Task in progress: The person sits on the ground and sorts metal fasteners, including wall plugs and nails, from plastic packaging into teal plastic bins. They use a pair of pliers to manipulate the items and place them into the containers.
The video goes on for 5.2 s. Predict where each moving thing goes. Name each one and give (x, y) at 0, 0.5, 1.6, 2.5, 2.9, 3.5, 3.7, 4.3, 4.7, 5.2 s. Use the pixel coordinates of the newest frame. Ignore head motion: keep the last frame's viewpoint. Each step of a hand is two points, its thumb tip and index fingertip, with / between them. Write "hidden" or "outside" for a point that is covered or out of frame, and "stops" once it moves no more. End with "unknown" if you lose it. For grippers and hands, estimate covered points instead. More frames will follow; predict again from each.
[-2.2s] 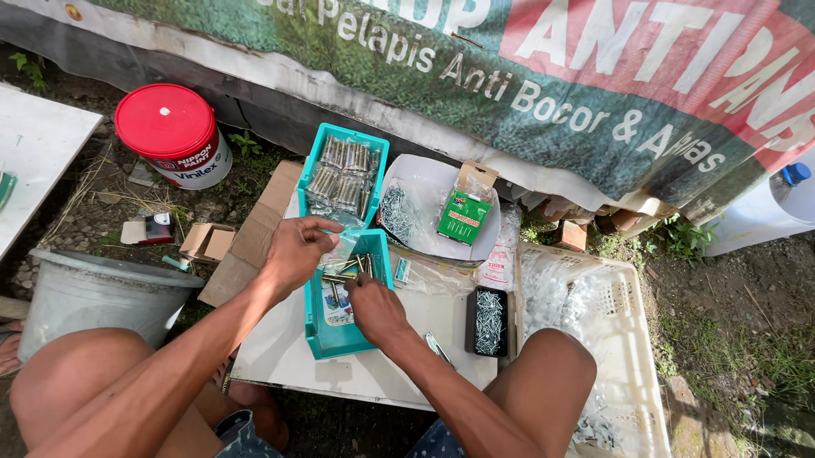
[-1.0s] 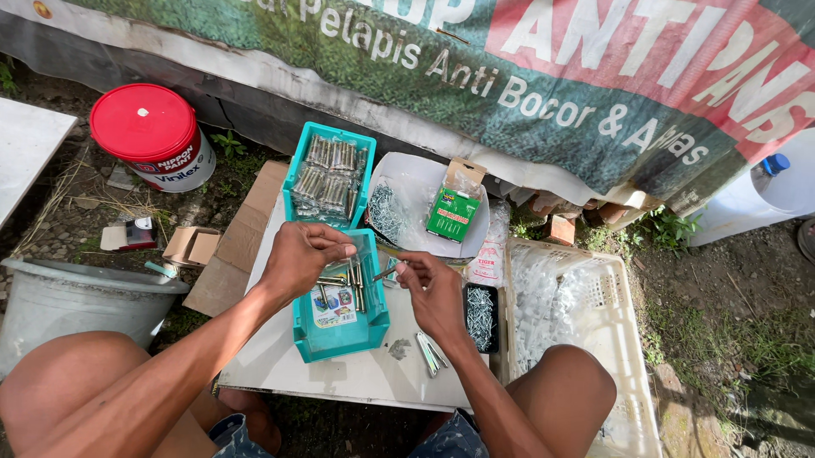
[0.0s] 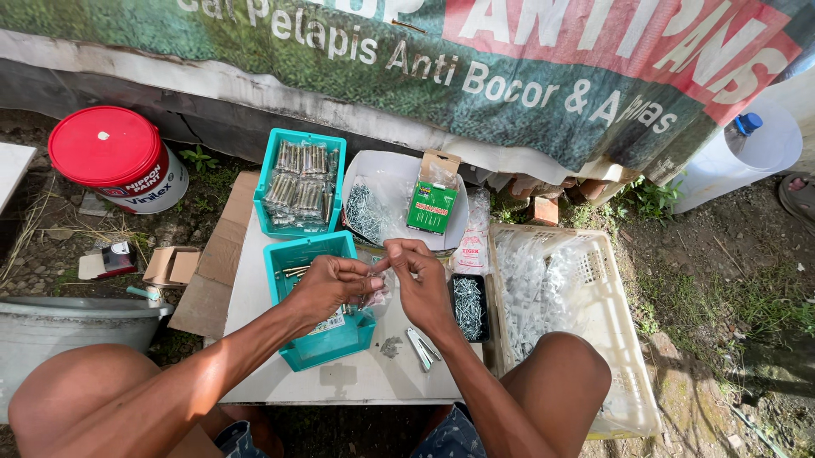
small clear plastic bag: (374, 294) (354, 260) (296, 242) (308, 260) (306, 260) (340, 269) (355, 267) (365, 272) (343, 260) (334, 260)
metal anchor bolt: (378, 268) (354, 265) (285, 249) hidden hidden hidden hidden hidden hidden hidden
metal anchor bolt: hidden hidden hidden hidden (305, 300) (368, 240) (364, 249) (361, 278) (345, 261) (334, 264)
left hand: (382, 285)/(380, 276) (361, 243)/(357, 242) (294, 232)/(291, 226) (313, 248)/(314, 239) (313, 251)/(316, 238) (345, 269)/(351, 252) (355, 269)/(361, 251) (363, 265)/(368, 249) (346, 244)/(348, 229) (337, 246)/(338, 228)
right hand: (394, 243)/(376, 264) (362, 279)/(378, 251) (316, 303)/(308, 297) (315, 309)/(304, 297) (314, 302)/(312, 298) (389, 234)/(384, 227) (382, 238)/(376, 230) (401, 229)/(381, 230) (355, 272)/(363, 249) (346, 269)/(355, 246)

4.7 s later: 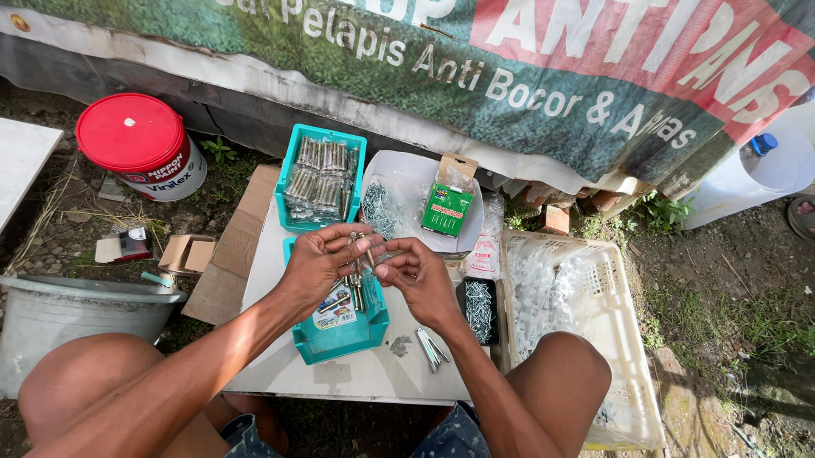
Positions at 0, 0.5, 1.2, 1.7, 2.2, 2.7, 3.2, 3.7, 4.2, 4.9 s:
small clear plastic bag: (367, 257) (358, 256) (332, 250) (319, 247) (327, 249) (351, 262) (362, 264) (366, 261) (353, 261) (353, 260)
metal anchor bolt: hidden hidden hidden hidden (337, 291) (382, 249) (377, 237) (373, 264) hidden hidden
left hand: (372, 241)/(374, 226) (363, 242)/(364, 225) (335, 235)/(331, 218) (327, 235)/(316, 212) (338, 244)/(325, 212) (356, 263)/(355, 227) (368, 268)/(369, 234) (370, 260)/(365, 233) (361, 249)/(357, 228) (366, 250)/(362, 224)
right hand: (378, 269)/(385, 247) (368, 265)/(377, 244) (348, 272)/(354, 255) (342, 310)/(328, 297) (327, 293)/(327, 289) (379, 246)/(378, 238) (379, 250)/(381, 239) (393, 233)/(387, 222) (363, 276)/(371, 253) (362, 279)/(372, 248)

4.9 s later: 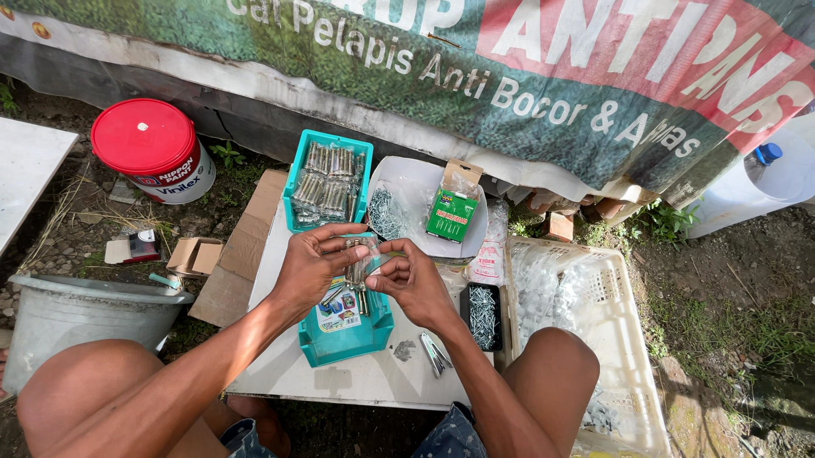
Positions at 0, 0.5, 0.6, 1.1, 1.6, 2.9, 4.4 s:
small clear plastic bag: (360, 262) (359, 264) (360, 263) (352, 266) (346, 261) (327, 256) (366, 266)
metal anchor bolt: hidden hidden hidden hidden hidden (327, 295) (375, 259)
left hand: (374, 252)/(370, 226) (370, 249)/(367, 233) (369, 252)/(364, 226) (366, 249)/(358, 230) (363, 255)/(354, 216) (343, 254)/(330, 213) (378, 271)/(378, 232)
right hand: (368, 281)/(379, 251) (366, 276)/(376, 249) (367, 276)/(376, 249) (358, 280)/(368, 252) (352, 275)/(361, 249) (333, 311)/(327, 306) (381, 249)/(380, 239)

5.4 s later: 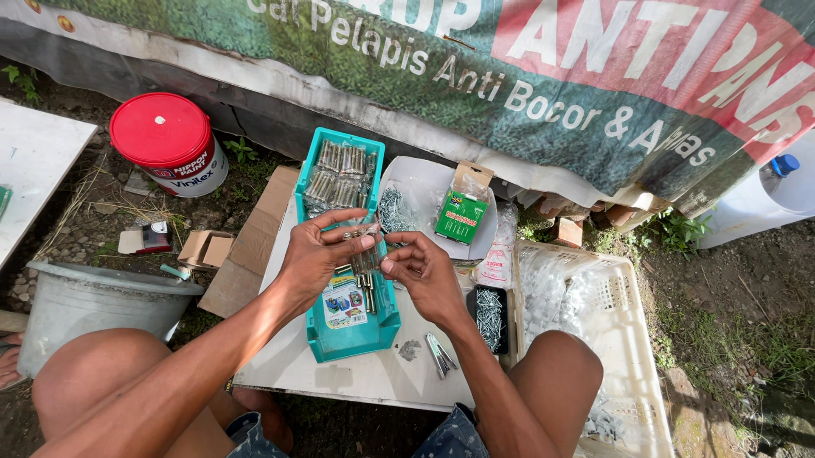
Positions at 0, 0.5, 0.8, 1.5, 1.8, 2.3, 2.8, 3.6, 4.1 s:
small clear plastic bag: (364, 251) (343, 250) (342, 251) (352, 259) (368, 268) (384, 275) (384, 292) stops
metal anchor bolt: hidden hidden hidden (387, 240) (402, 235) (399, 257) (400, 267) (399, 286) (397, 284)
left hand: (376, 240)/(369, 208) (352, 238)/(342, 205) (353, 240)/(344, 209) (368, 257)/(364, 220) (380, 268)/(380, 232) (396, 274)/(394, 240) (401, 280)/(400, 255) stops
right hand: (384, 264)/(389, 238) (353, 293)/(351, 281) (353, 292)/(356, 278) (383, 249)/(393, 218) (409, 230)/(417, 211) (400, 233)/(395, 211) (390, 241)/(378, 230) (400, 263)/(389, 265) (401, 272)/(392, 264)

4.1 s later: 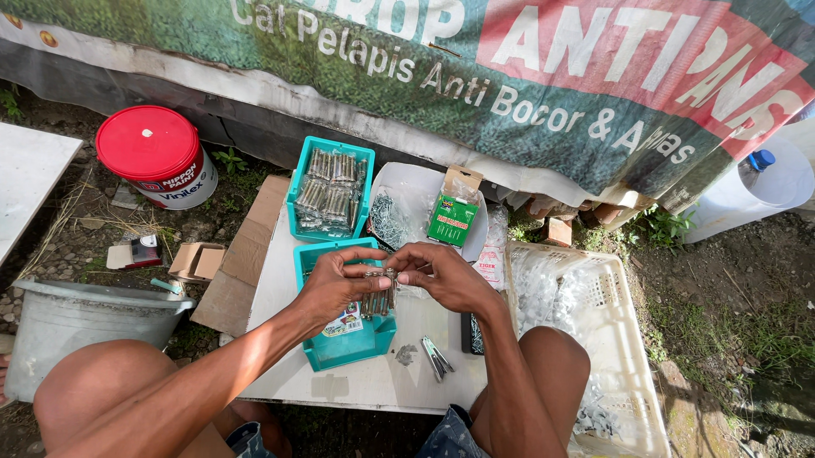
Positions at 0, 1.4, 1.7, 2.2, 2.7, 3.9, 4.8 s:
small clear plastic bag: (377, 294) (382, 312) (379, 303) (378, 310) (376, 316) (379, 310) (376, 308)
metal anchor bolt: (391, 289) (394, 308) hidden hidden hidden hidden hidden
left hand: (392, 284)/(389, 255) (396, 303)/(401, 258) (392, 296)/(390, 253) (395, 301)/(388, 265) (399, 309)/(393, 277) (397, 300)/(400, 265) (390, 297)/(390, 268)
right hand: (395, 276)/(386, 269) (393, 295)/(383, 285) (401, 284)/(398, 275) (395, 293)/(384, 285) (395, 291)/(386, 289) (398, 292)/(398, 288) (395, 283)/(396, 281)

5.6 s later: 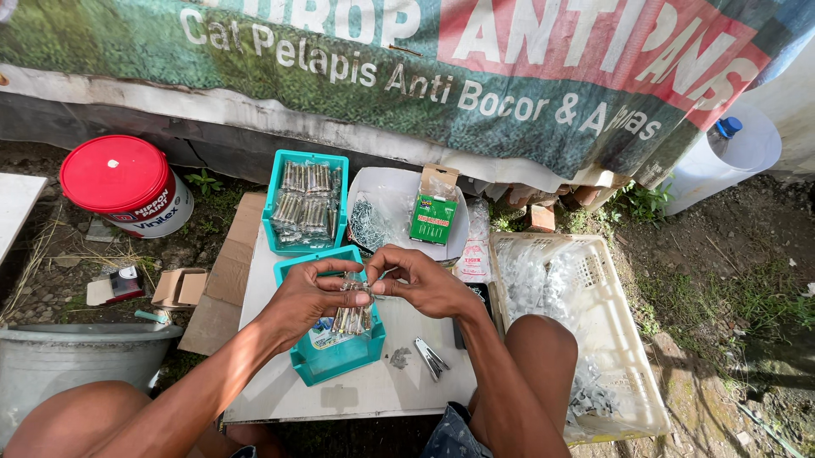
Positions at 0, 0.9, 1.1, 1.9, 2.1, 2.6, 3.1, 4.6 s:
small clear plastic bag: (353, 312) (349, 303) (348, 301) (350, 303) (352, 303) (359, 299) (352, 293) (382, 303)
left hand: (368, 300)/(363, 271) (366, 294)/(361, 257) (366, 295)/(360, 252) (365, 298)/(360, 263) (365, 298)/(361, 266) (368, 287)/(366, 272) (358, 271)/(358, 268) (390, 292)/(393, 295)
right hand: (368, 287)/(370, 285) (368, 279)/(367, 276) (367, 282)/(370, 275) (366, 284)/(364, 258) (367, 284)/(366, 263) (376, 283)/(377, 265) (368, 281)/(369, 256) (410, 304)/(398, 291)

